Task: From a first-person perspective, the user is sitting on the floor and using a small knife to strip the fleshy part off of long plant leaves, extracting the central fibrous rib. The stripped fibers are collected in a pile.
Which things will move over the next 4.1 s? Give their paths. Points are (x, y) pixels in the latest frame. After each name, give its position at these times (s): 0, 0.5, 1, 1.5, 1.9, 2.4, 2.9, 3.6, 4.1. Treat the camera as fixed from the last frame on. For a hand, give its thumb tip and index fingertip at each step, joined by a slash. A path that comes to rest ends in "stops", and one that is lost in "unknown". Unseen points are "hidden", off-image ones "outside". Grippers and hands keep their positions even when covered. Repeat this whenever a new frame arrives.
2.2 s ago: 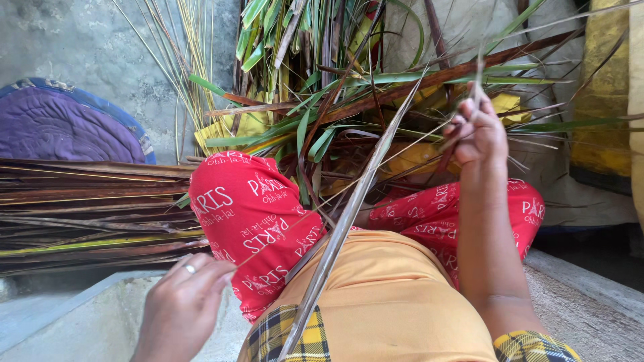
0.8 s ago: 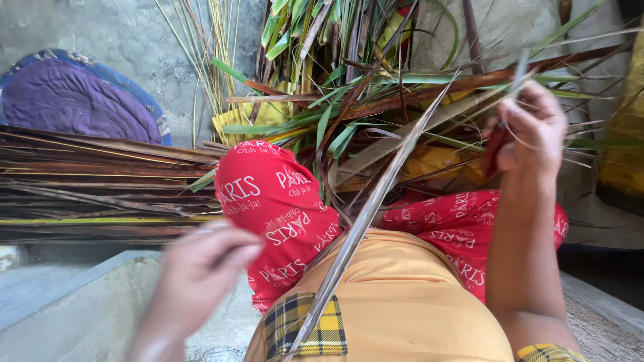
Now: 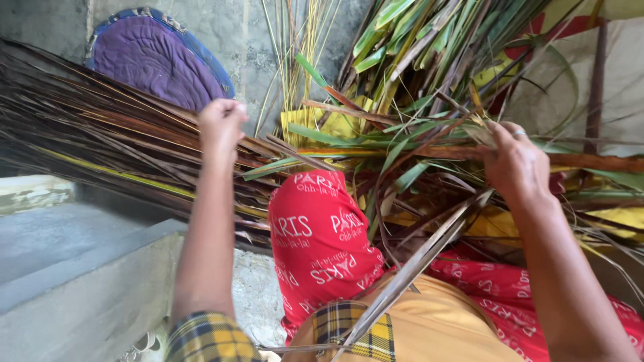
small knife with dark red handle: hidden hidden hidden hidden (471, 179) (479, 163) (480, 164) (468, 160) (561, 147)
thin pale leaf rib: (245, 50) (278, 47) hidden hidden hidden hidden hidden hidden hidden
long brown palm leaf with central rib: hidden hidden hidden (364, 28) (364, 35) (378, 36) (475, 119) (326, 49) (314, 136)
left hand: (243, 108)/(244, 107) (276, 104)/(286, 104) (344, 91)/(340, 92) (311, 103)/(322, 106) (324, 97)/(333, 104) (336, 118)/(335, 119) (307, 153)/(314, 145) (431, 156)/(426, 137) (425, 140)/(427, 137)
right hand: (480, 149)/(489, 123) (484, 180)/(474, 165) (476, 189)/(479, 177) (473, 188)/(476, 176) (469, 185)/(476, 171) (473, 171)/(485, 155) (473, 170)/(474, 160) (464, 149)/(455, 139) (554, 162)/(559, 145)

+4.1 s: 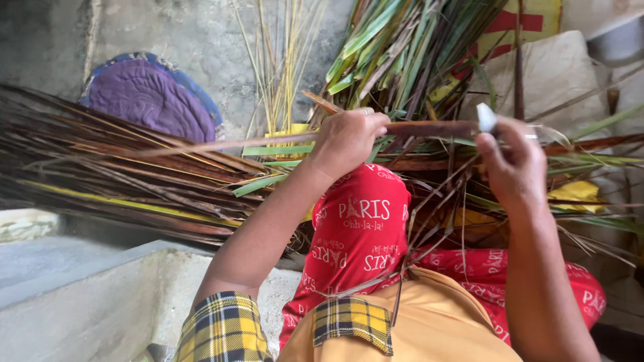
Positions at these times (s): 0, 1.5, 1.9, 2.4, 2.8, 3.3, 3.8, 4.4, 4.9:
small knife with dark red handle: (486, 126) (459, 193) (467, 168) (503, 166) (517, 185) (461, 206) (512, 179) (472, 186) (508, 219)
long brown palm leaf with central rib: (292, 139) (290, 206) (293, 230) (298, 252) (284, 242) (289, 240) (290, 246) (300, 240) (304, 249)
left hand: (382, 130)/(384, 128) (455, 163)/(457, 156) (442, 169)/(443, 167) (439, 200)/(439, 204) (408, 183)/(412, 183) (447, 188)/(448, 189) (445, 205)/(440, 209) (430, 196)/(437, 193) (421, 202)/(416, 201)
right hand: (483, 137)/(486, 125) (467, 168)/(456, 169) (464, 174)/(481, 161) (497, 169)/(504, 162) (515, 189)/(546, 181) (457, 201)/(464, 173) (511, 181)/(509, 174) (472, 187)/(470, 178) (537, 190)/(528, 186)

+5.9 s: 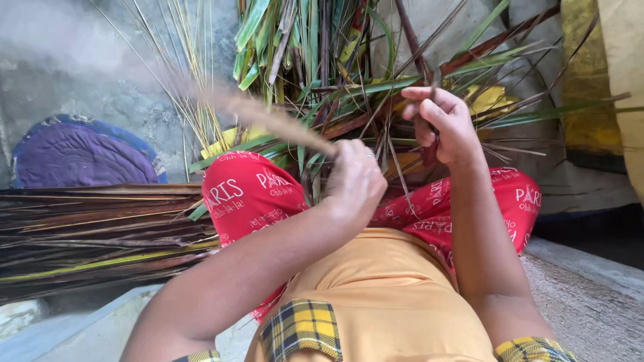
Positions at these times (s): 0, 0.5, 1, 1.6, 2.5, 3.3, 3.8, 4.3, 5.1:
small knife with dark red handle: (432, 121) (462, 106) (423, 126) (380, 150) (410, 72) (614, 23) hidden hidden (363, 152)
long brown palm leaf with central rib: (247, 111) (470, 75) (425, 62) (425, 65) (373, 103) (342, 116) (62, 119) (358, 72) (381, 80)
long tapered brown leaf strip: hidden hidden hidden hidden hidden (384, 142) (368, 153) (334, 178) (334, 178)
left hand: (367, 173)/(358, 169) (386, 159)/(389, 139) (367, 146)/(373, 149) (372, 150)/(378, 156) (289, 215)/(300, 204) (98, 259)/(113, 249) (55, 220)/(73, 216) (338, 146)/(344, 141) (353, 156)/(356, 153)
right hand: (422, 104)/(408, 91) (470, 46)/(468, 39) (421, 135)/(419, 125) (380, 167)/(381, 137) (402, 66)/(403, 41) (623, 16)/outside unknown

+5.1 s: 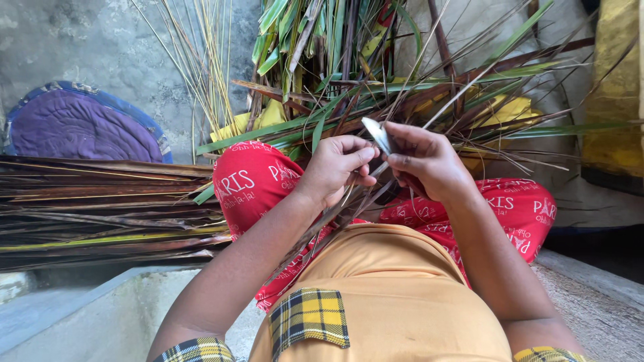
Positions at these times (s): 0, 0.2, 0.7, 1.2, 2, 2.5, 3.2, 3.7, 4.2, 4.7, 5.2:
small knife with dark red handle: (384, 146) (413, 135) (445, 120) (442, 113) (381, 164) (381, 165) (457, 124) (371, 183) (436, 131) (396, 155) (452, 122)
long brown palm leaf with central rib: (413, 75) (415, 89) (410, 128) (376, 150) (353, 102) (392, 101) (396, 130) (386, 107) (401, 136) (368, 151) (397, 147)
left hand: (374, 150)/(377, 147) (368, 171)/(372, 168) (304, 235)/(311, 232) (243, 277)/(255, 278) (317, 212)/(317, 208) (342, 205)/(345, 202) (292, 241)/(300, 241) (344, 186)/(347, 185) (308, 248)/(315, 246) (280, 258)/(290, 266) (261, 264)/(271, 258)
right hand: (388, 163)/(388, 127) (406, 136)/(409, 104) (439, 112)/(448, 81) (440, 103)/(447, 72) (386, 179)/(378, 147) (379, 173)/(376, 137) (452, 101)/(453, 71) (369, 192)/(359, 150) (433, 128)/(430, 90) (396, 154)/(387, 118) (448, 118)/(452, 84)

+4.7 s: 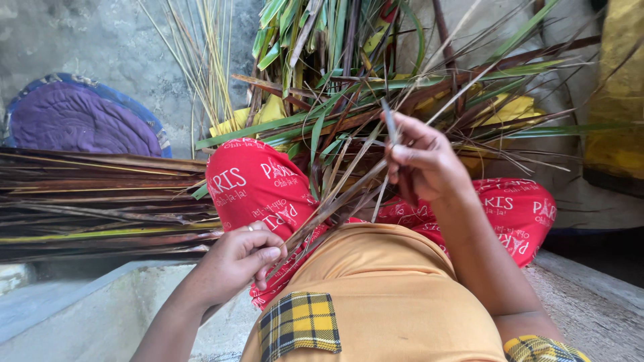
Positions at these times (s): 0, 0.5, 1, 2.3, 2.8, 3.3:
small knife with dark red handle: (396, 151) (454, 118) (406, 159) (451, 138) (424, 143) (428, 143)
long brown palm leaf with central rib: (367, 146) (397, 142) (382, 153) (401, 147) (383, 155) (387, 153)
left hand: (277, 253)/(286, 261) (258, 259)/(268, 253) (312, 219)/(318, 222) (320, 210)/(322, 210) (326, 205)/(327, 209) (332, 195)/(335, 195)
right hand: (396, 150)/(388, 113) (451, 114)/(456, 78) (405, 160)/(406, 123) (447, 128)/(452, 96) (420, 137)/(422, 105) (424, 137)/(427, 105)

